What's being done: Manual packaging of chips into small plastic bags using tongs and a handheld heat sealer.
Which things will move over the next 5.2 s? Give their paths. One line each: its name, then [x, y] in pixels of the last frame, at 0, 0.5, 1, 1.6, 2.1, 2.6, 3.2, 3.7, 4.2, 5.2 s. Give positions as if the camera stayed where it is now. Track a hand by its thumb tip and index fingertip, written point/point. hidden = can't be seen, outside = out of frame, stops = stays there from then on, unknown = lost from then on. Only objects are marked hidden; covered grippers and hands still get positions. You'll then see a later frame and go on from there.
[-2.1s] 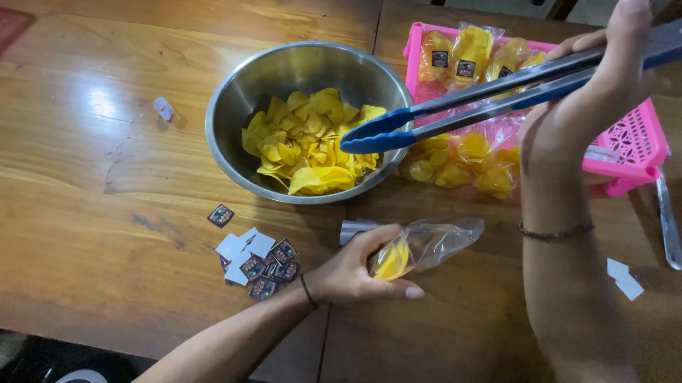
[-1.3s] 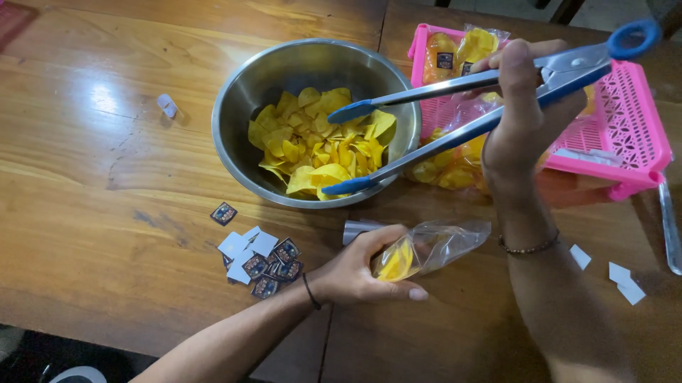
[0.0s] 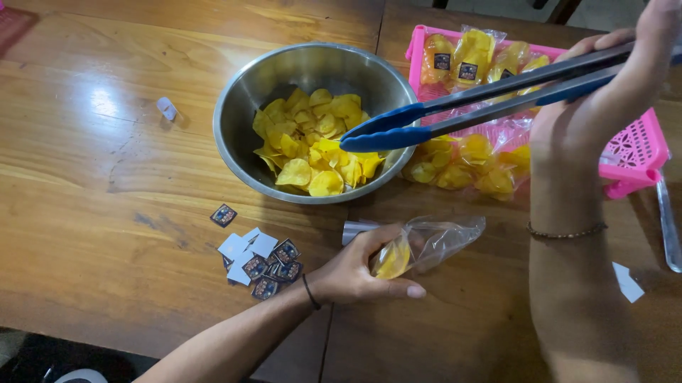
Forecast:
metal tongs with blue tips: [511, 95] [543, 111] [547, 129] [549, 132] [550, 132] [549, 133] [549, 134] [550, 136] [556, 135] [582, 141]
small clear plastic bag of chips: [422, 247] [418, 243] [415, 240] [415, 242] [415, 242] [415, 240] [414, 239] [414, 239] [414, 240] [388, 215]
yellow chip: hidden [394, 176] [421, 218] [421, 229] [419, 238] [410, 239] [409, 238] [409, 238] [407, 239] [384, 219]
left hand: [419, 291]/[423, 256] [417, 288]/[419, 250] [419, 287]/[421, 247] [417, 286]/[423, 244] [415, 287]/[425, 227] [416, 286]/[427, 235] [418, 284]/[420, 251] [418, 284]/[423, 245] [418, 284]/[424, 236] [408, 255]/[411, 238]
right hand: [658, 24]/[615, 41] outside/[635, 47] [659, 15]/[608, 45] [660, 15]/[610, 42] [667, 15]/[617, 44] [667, 14]/[617, 47] [670, 15]/[615, 44] [675, 14]/[618, 44] outside/[627, 44] outside/[657, 37]

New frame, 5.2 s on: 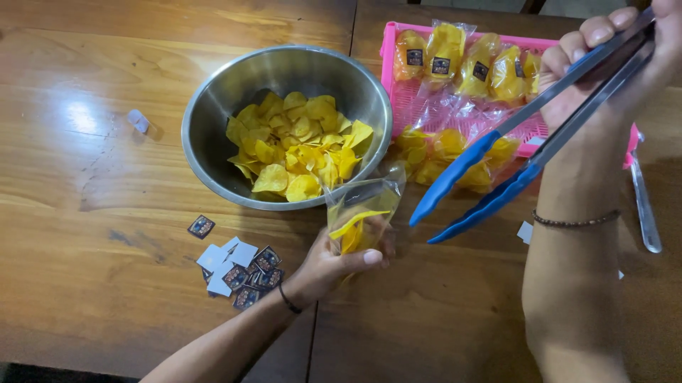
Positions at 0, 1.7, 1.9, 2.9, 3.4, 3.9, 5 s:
metal tongs with blue tips: [546, 130] hidden [549, 176] [404, 189] [417, 178] [413, 201] [432, 188]
small clear plastic bag of chips: [360, 216] [363, 205] [365, 210] [350, 230] [354, 222] [350, 230] [358, 228]
yellow chip: [357, 220] [354, 206] [357, 210] [347, 233] [347, 223] hidden hidden
left hand: [381, 255]/[385, 237] [388, 247]/[375, 213] [388, 249]/[375, 200] [389, 266]/[382, 225] [390, 258]/[379, 205] [391, 254]/[368, 203] [382, 260]/[377, 204]

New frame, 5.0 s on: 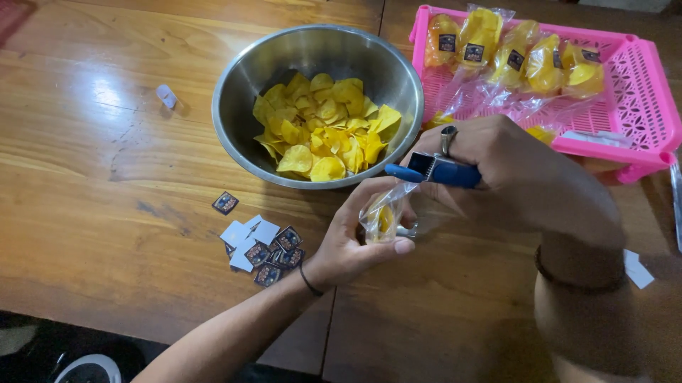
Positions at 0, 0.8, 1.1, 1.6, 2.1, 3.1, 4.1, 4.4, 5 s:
metal tongs with blue tips: [467, 174] [483, 143] [473, 149] [477, 153] [478, 150] [470, 159] [478, 163] [538, 134] [607, 141]
small clear plastic bag of chips: [386, 213] [393, 207] [392, 207] [401, 209] [404, 212] [402, 212] [400, 207] [396, 200] [411, 216]
left hand: [409, 246]/[406, 189] [418, 245]/[393, 191] [415, 241]/[388, 182] [417, 241]/[403, 190] [414, 245]/[401, 191] [414, 246]/[395, 184] [412, 238]/[402, 192] [407, 235]/[399, 194] [414, 255]/[408, 204]
right hand: [414, 184]/[403, 184] [419, 171]/[427, 176] [426, 172]/[415, 162] [429, 175]/[406, 164] [413, 175]/[425, 173] [420, 174]/[459, 189] [433, 174]/[448, 179] [448, 142]/[468, 160] outside/[667, 120]

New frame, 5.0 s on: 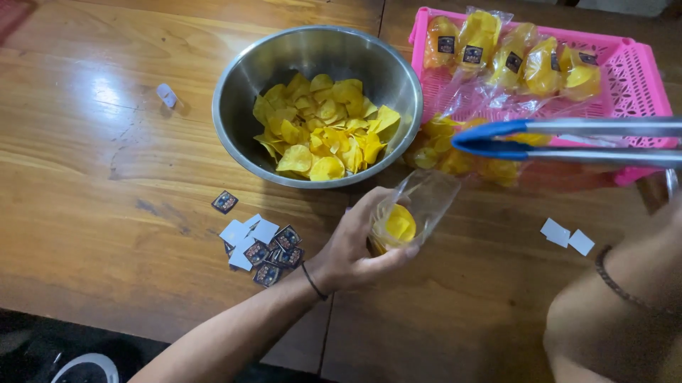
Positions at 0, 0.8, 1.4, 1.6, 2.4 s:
metal tongs with blue tips: [602, 140] [493, 136] [462, 120] [462, 122] [458, 81]
left hand: [412, 250]/[406, 200] [413, 241]/[404, 169] [410, 234]/[400, 166] [409, 235]/[400, 167] [410, 244]/[400, 190]
right hand: [681, 132]/[661, 120] [510, 109]/[488, 132] [444, 186]/[449, 94] [453, 180]/[451, 106] [443, 87]/[471, 47]

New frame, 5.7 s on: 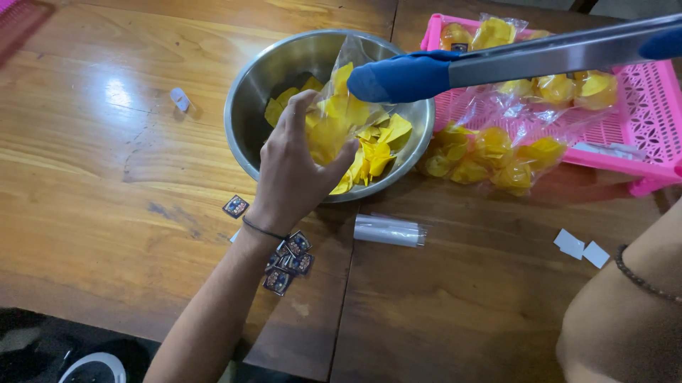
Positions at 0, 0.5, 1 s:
small clear plastic bag of chips: [343, 104] [330, 105] [243, 90]
left hand: [353, 142]/[319, 96] [350, 137]/[310, 98] [301, 106]/[247, 77]

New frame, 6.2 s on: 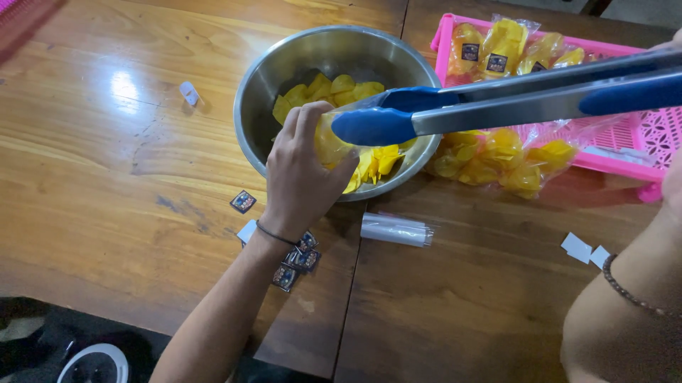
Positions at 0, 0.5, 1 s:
small clear plastic bag of chips: [343, 133] [353, 124] [298, 101]
left hand: [357, 150]/[331, 110] [356, 154]/[330, 108] [336, 122]/[295, 97]

